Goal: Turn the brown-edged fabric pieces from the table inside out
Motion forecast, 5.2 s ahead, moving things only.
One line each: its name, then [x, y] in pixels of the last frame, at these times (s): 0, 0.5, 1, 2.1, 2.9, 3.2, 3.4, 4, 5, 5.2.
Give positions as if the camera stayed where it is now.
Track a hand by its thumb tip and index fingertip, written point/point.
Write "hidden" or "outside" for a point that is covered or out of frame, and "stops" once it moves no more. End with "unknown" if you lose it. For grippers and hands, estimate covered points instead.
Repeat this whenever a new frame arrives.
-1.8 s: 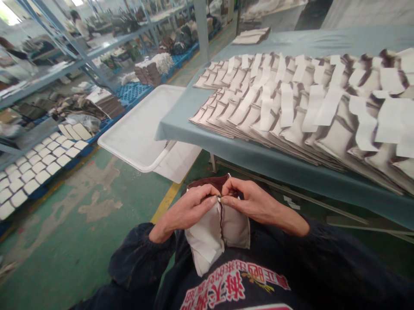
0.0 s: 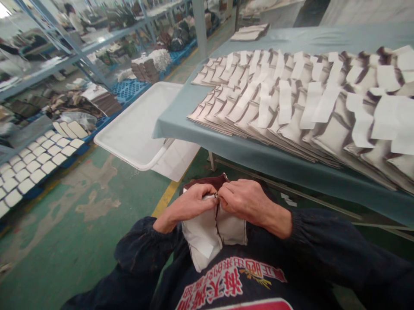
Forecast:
right hand: [224, 193]/[225, 200] [227, 193]/[226, 197] [221, 198]/[220, 196] [224, 194]/[223, 198] [225, 196]/[224, 201] [224, 198]/[222, 202] [225, 199]/[223, 203] [224, 199]/[224, 205] [221, 200]/[222, 207] [220, 202]/[222, 208]

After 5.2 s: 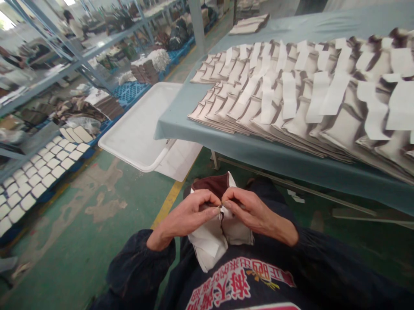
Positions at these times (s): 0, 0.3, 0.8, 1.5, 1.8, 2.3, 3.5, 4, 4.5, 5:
beige fabric pouch with brown lining: [220, 222] [220, 223] [221, 222] [220, 221] [221, 221] [221, 222] [227, 219] stops
left hand: [220, 209]/[219, 212] [220, 211]/[220, 210] [216, 211]/[217, 211] [220, 208]/[219, 204] [222, 202]/[218, 210] [221, 207]/[218, 211] [235, 193]/[229, 198] [237, 193]/[233, 198] [232, 197]/[231, 200] [232, 198]/[227, 201]
right hand: [224, 202]/[226, 209] [225, 202]/[227, 209] [227, 203]/[227, 209] [227, 199]/[228, 205] [228, 199]/[228, 205] [225, 201]/[226, 206] [228, 193]/[236, 199] [233, 193]/[242, 199] [233, 198]/[238, 203] [232, 197]/[235, 205]

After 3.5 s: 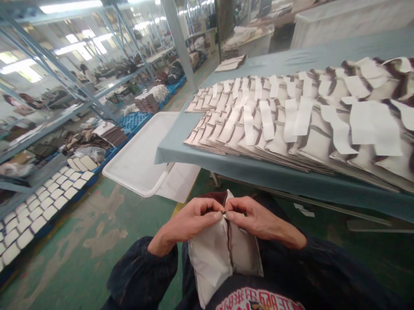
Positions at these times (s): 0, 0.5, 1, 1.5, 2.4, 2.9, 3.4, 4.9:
left hand: [227, 216]/[225, 221] [231, 215]/[229, 220] [227, 220]/[227, 224] [226, 221]/[223, 225] [223, 226]/[223, 224] [222, 222]/[222, 222] [220, 223]/[221, 221] [213, 222]/[219, 219]

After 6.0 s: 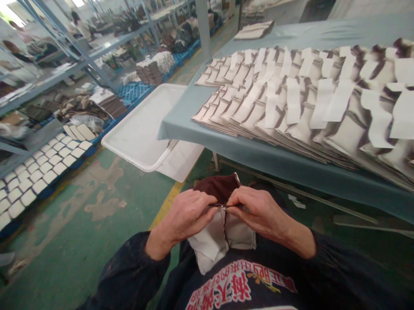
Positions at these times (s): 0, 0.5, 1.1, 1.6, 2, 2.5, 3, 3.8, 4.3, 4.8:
beige fabric pouch with brown lining: [221, 224] [224, 227] [224, 224] [224, 223] [222, 221] [220, 223] [220, 225] [215, 223] [212, 223] [211, 223]
left hand: [215, 207]/[215, 205] [229, 221]/[221, 222] [220, 211]/[215, 217] [223, 218]/[217, 213] [222, 207]/[219, 210] [220, 195]/[214, 198] [217, 191]/[216, 199] [215, 190]/[209, 200] stops
right hand: [227, 206]/[231, 210] [233, 217]/[235, 224] [233, 209]/[232, 214] [235, 207]/[233, 210] [228, 203]/[229, 205] [223, 192]/[226, 195] [224, 192]/[227, 196] [224, 191]/[223, 189] [221, 195]/[221, 199] [222, 195]/[220, 202]

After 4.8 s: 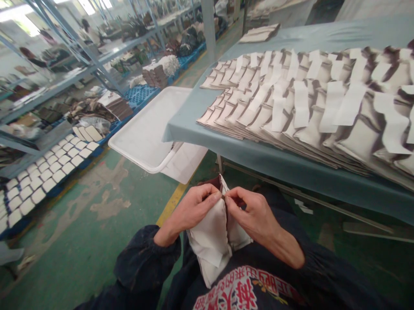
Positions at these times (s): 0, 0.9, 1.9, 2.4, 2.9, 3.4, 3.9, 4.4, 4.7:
left hand: [222, 194]/[215, 205] [223, 198]/[212, 208] [219, 199]/[202, 211] [215, 204]/[213, 213] [215, 204]/[216, 208] [212, 210]/[214, 215] [212, 208]/[217, 211] [220, 209]/[220, 213] [212, 210]/[217, 213]
right hand: [228, 199]/[226, 206] [223, 200]/[229, 210] [221, 202]/[226, 212] [222, 202]/[227, 212] [227, 195]/[222, 193] [225, 205]/[219, 207] [220, 203]/[226, 209] [219, 205]/[226, 206] [226, 202]/[229, 208]

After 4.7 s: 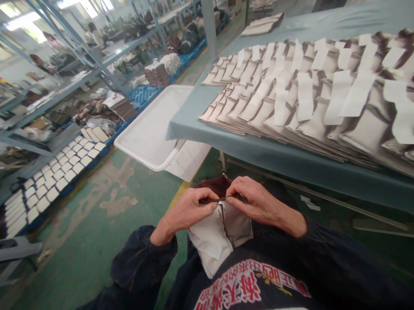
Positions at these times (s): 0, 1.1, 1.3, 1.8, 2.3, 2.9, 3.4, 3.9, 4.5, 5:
beige fabric pouch with brown lining: [218, 225] [233, 212] [247, 215] [249, 222] [249, 221] [244, 217] [246, 217] [254, 222] [253, 224] [248, 221]
left hand: [214, 205]/[219, 208] [200, 192]/[207, 193] [223, 200]/[231, 197] [242, 202]/[238, 203] [233, 200]/[236, 203] [233, 198]/[234, 203] [233, 195]/[235, 198] [232, 197]/[244, 195] [236, 199]/[237, 206] [232, 203]/[234, 208]
right hand: [228, 197]/[231, 203] [239, 197]/[244, 199] [241, 198]/[246, 201] [243, 199]/[246, 204] [243, 198]/[244, 199] [243, 195]/[241, 197] [242, 196]/[241, 198] [247, 193]/[249, 198] [246, 201]/[245, 202] [244, 200]/[244, 202]

